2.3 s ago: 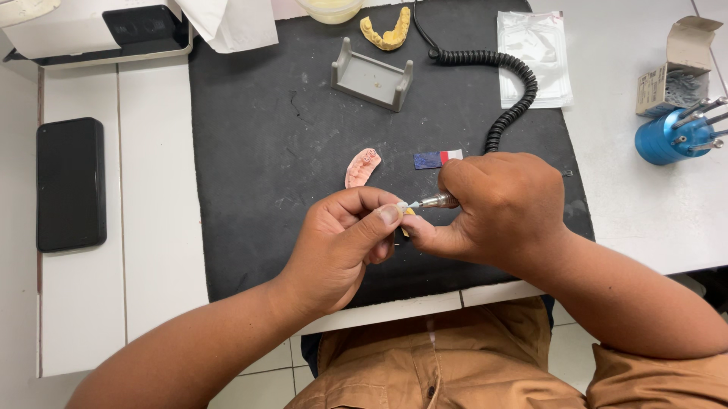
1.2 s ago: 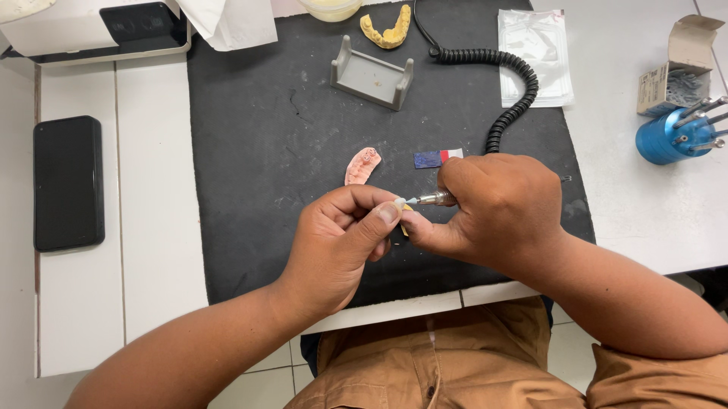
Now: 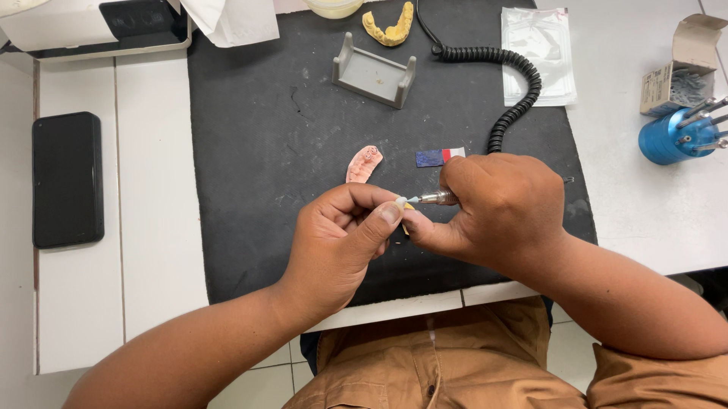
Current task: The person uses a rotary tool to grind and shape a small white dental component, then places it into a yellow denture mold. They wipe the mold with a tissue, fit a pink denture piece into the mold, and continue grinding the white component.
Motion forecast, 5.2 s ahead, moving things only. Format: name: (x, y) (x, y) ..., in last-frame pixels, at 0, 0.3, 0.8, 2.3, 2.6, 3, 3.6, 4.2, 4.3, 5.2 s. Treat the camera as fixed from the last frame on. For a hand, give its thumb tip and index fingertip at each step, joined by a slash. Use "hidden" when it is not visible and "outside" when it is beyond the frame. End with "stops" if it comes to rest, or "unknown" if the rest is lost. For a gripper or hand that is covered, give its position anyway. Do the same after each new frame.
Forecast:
corded rotary handpiece with a blue tip: (442, 197) (442, 197) (442, 198) (467, 246) (470, 250) (471, 258) (454, 255) (466, 221) (461, 220) (458, 230)
small white dental crown: (400, 202) (401, 202) (401, 201) hidden (418, 231) (417, 238) (415, 223) (408, 236) (410, 240) (412, 248)
left hand: (392, 208)/(401, 211) (392, 209)/(401, 211) (391, 207)/(401, 212) (399, 220)/(407, 224) (403, 227)/(412, 233) (406, 242)/(414, 240) (404, 239)/(410, 229) (399, 249)/(402, 236) (399, 252)/(402, 241) (402, 262)/(400, 248)
right hand: (398, 209)/(460, 197) (398, 208)/(458, 196) (399, 209)/(459, 197) (417, 224)/(421, 216) (413, 249)/(436, 226) (413, 250)/(437, 233) (410, 234)/(428, 221) (411, 249)/(477, 215) (408, 247)/(478, 218) (403, 252)/(479, 227)

